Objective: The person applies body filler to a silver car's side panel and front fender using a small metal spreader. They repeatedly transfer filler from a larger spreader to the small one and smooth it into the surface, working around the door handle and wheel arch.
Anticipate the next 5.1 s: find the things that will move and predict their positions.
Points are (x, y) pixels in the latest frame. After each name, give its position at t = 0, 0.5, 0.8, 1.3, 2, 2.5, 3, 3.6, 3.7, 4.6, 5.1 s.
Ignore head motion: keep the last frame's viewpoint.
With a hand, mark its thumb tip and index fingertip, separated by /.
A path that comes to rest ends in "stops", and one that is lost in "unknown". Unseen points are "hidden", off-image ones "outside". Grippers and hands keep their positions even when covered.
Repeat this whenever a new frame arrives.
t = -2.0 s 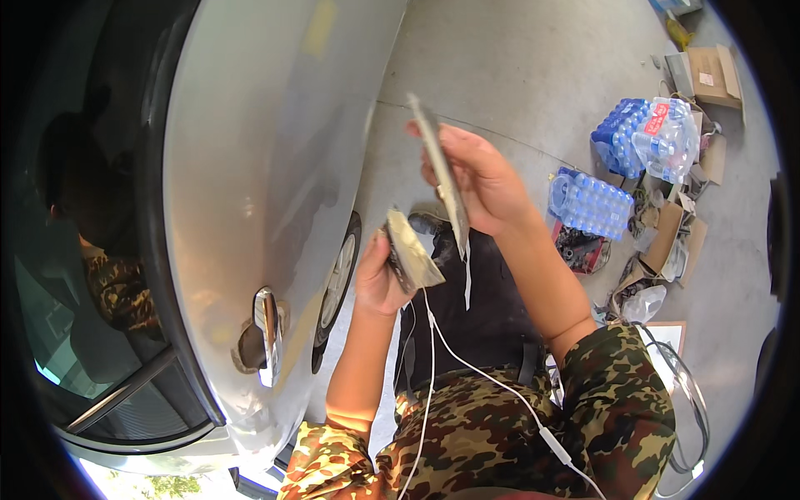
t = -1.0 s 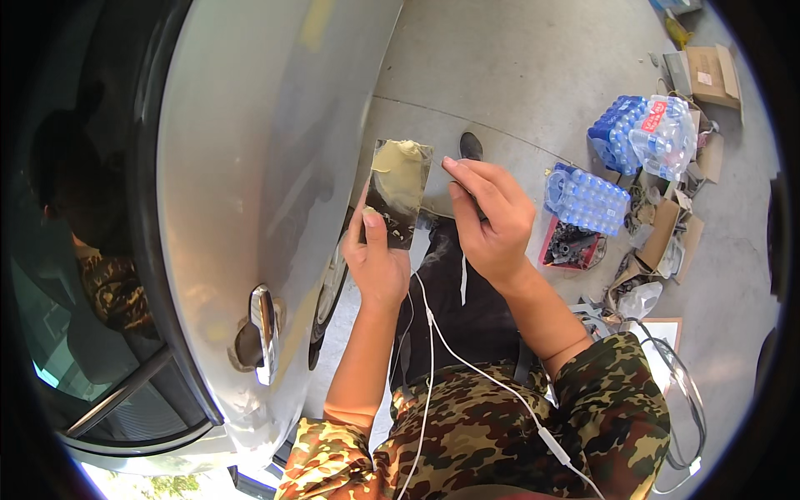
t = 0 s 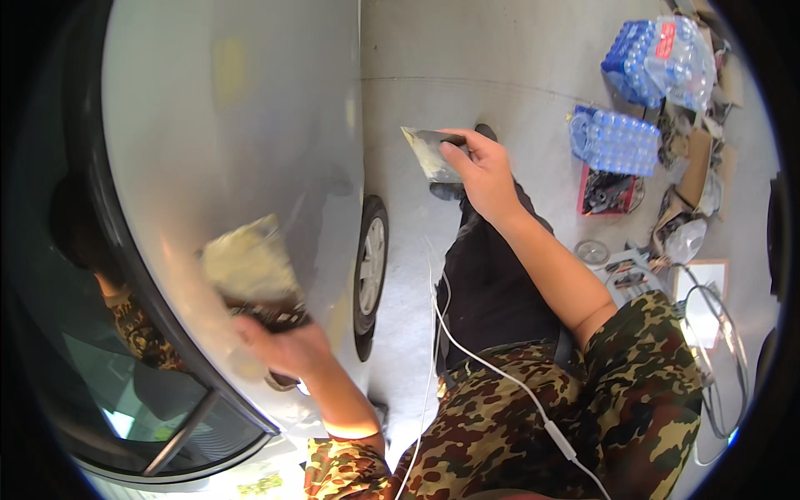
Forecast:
small metal spreader: (434, 154) (390, 122) (375, 92) (372, 62) (354, 42) (360, 45) (386, 102) (520, 82) (525, 86) (341, 66) (353, 60)
metal spreader loaded with filler: (255, 272) (114, 326) hidden hidden hidden hidden hidden (451, 92) (471, 96) hidden hidden
left hand: (232, 320)/(227, 286) (101, 366)/(78, 342) unknown
right hand: (444, 148)/(432, 137) (397, 122)/(388, 114) (383, 95)/(373, 86) (377, 74)/(371, 54) (363, 68)/(360, 46) (367, 75)/(364, 50) (388, 108)/(384, 88) (526, 102)/(527, 76) (524, 102)/(527, 75) (347, 88)/(341, 69) (360, 84)/(356, 63)

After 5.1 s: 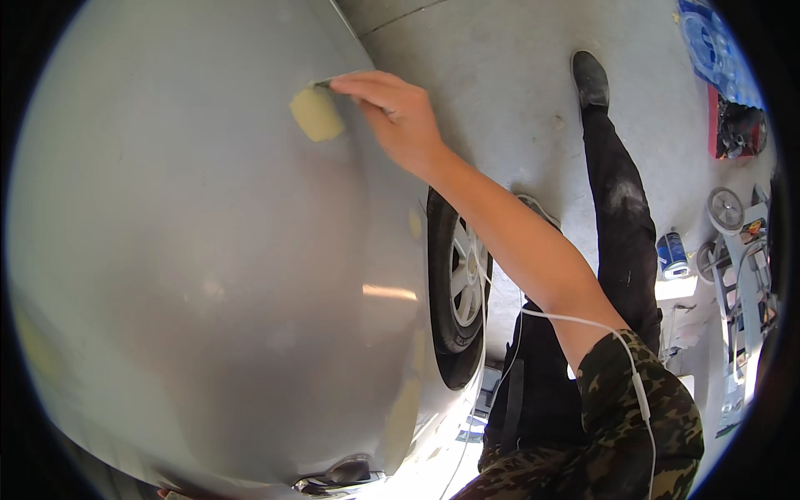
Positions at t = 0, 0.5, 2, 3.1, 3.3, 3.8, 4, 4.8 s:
small metal spreader: (338, 85) (358, 86) hidden hidden hidden hidden outside hidden

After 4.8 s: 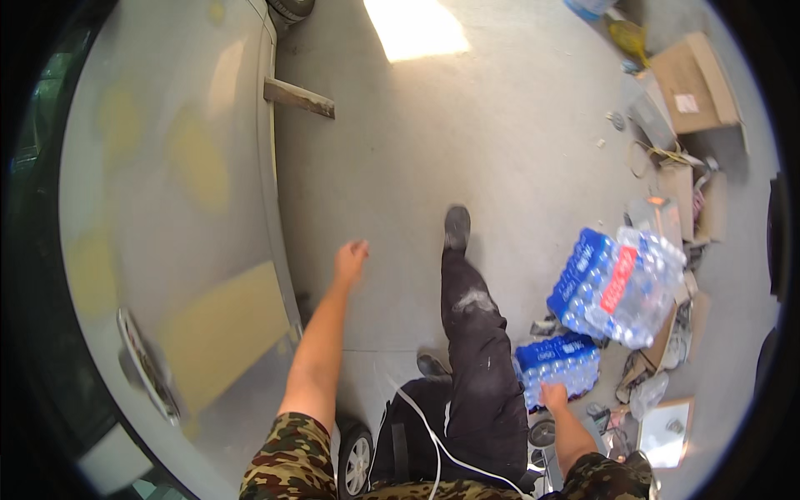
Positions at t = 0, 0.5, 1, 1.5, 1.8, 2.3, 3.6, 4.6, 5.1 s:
long wide metal scraper blade: (300, 97) (296, 100) (388, 90) (334, 286) (431, 389) (398, 470) (345, 449) stops
left hand: (365, 244)/(362, 246) (296, 111)/(294, 122) (391, 114)/(395, 130) (346, 268)/(360, 264) (455, 373)/(446, 370) (390, 457)/(390, 456) (319, 455)/(326, 442) (321, 460)/(329, 446) (317, 456)/(323, 443)
right hand: (540, 385)/(541, 393) (564, 358)/(569, 361) (555, 316)/(556, 323) (530, 336)/(528, 338) (471, 401)/(460, 396) (432, 440)/(433, 437) (330, 428)/(323, 429) stops

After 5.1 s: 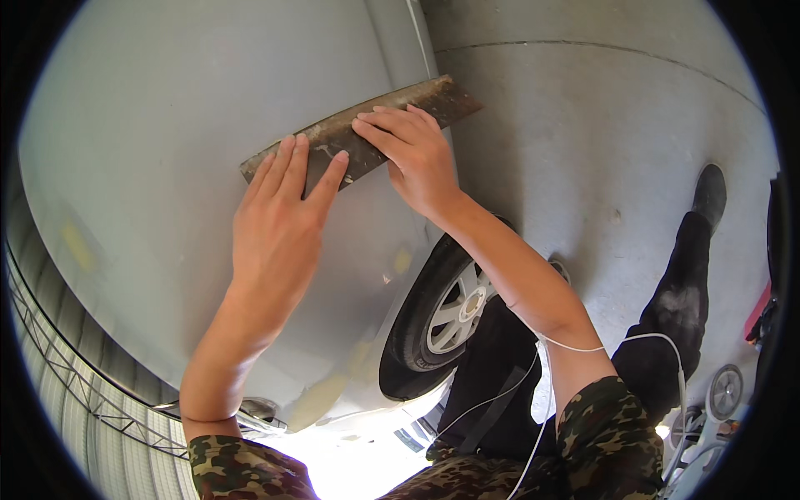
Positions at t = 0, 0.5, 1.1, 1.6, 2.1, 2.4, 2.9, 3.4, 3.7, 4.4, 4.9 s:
long wide metal scraper blade: (359, 137) (365, 149) (381, 171) (354, 125) (363, 147) (371, 166) (367, 142) (359, 128) (364, 144) (374, 169) (359, 129)
left hand: (302, 199)/(333, 155) (312, 217)/(341, 175) (314, 238)/(354, 192) (287, 195)/(326, 147) (301, 220)/(333, 175) (316, 240)/(345, 197) (299, 213)/(337, 167) (291, 197)/(330, 150) (302, 213)/(337, 168) (307, 234)/(344, 186) (282, 193)/(329, 147)
right hand: (395, 148)/(361, 126) (395, 162)/(362, 143) (407, 178)/(375, 162) (385, 133)/(348, 117) (394, 156)/(357, 139) (399, 176)/(366, 160) (395, 155)/(364, 137) (389, 139)/(353, 119) (393, 154)/(359, 137) (401, 175)/(370, 159) (386, 140)/(352, 121)

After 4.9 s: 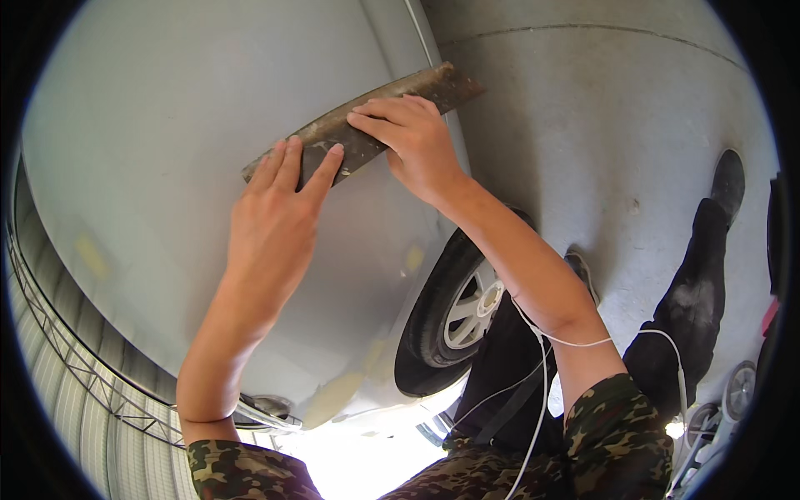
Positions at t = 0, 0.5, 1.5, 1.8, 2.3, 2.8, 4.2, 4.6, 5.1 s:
small metal spreader: hidden hidden hidden hidden hidden hidden outside outside (637, 416)
long wide metal scraper blade: (362, 126) (372, 145) (665, 167) hidden hidden hidden outside outside (516, 351)
left hand: (290, 193)/(333, 146) (306, 215)/(341, 169) (547, 159)/(532, 149) (700, 38)/(686, 23) (700, 50)/(671, 27) (723, 90)/(698, 72) outside outside/(584, 477) (565, 313)/(580, 301)
right hand: (392, 136)/(356, 119) (403, 155)/(366, 138) (613, 143)/(609, 127) unknown

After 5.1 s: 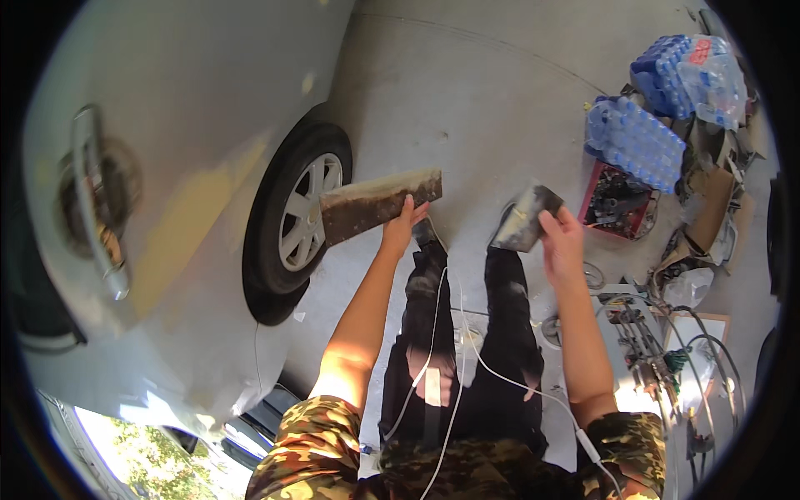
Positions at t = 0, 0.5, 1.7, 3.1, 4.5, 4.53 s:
small metal spreader: (528, 217) (542, 196) (635, 238) (476, 113) (323, 83) (323, 82)
metal spreader loaded with filler: hidden hidden (627, 94) (413, 109) (268, 230) (267, 230)
long wide metal scraper blade: (381, 205) (354, 152) stops
left hand: (409, 195)/(415, 197) (367, 156)/(370, 162) (618, 93)/(624, 80) (400, 118)/(390, 86) (266, 242)/(267, 239) (264, 243)/(264, 241)
right hand: (542, 214)/(538, 198) (549, 192)/(548, 186) (645, 240)/(646, 237) (487, 111)/(478, 96) (327, 80)/(321, 71) (326, 79)/(318, 70)

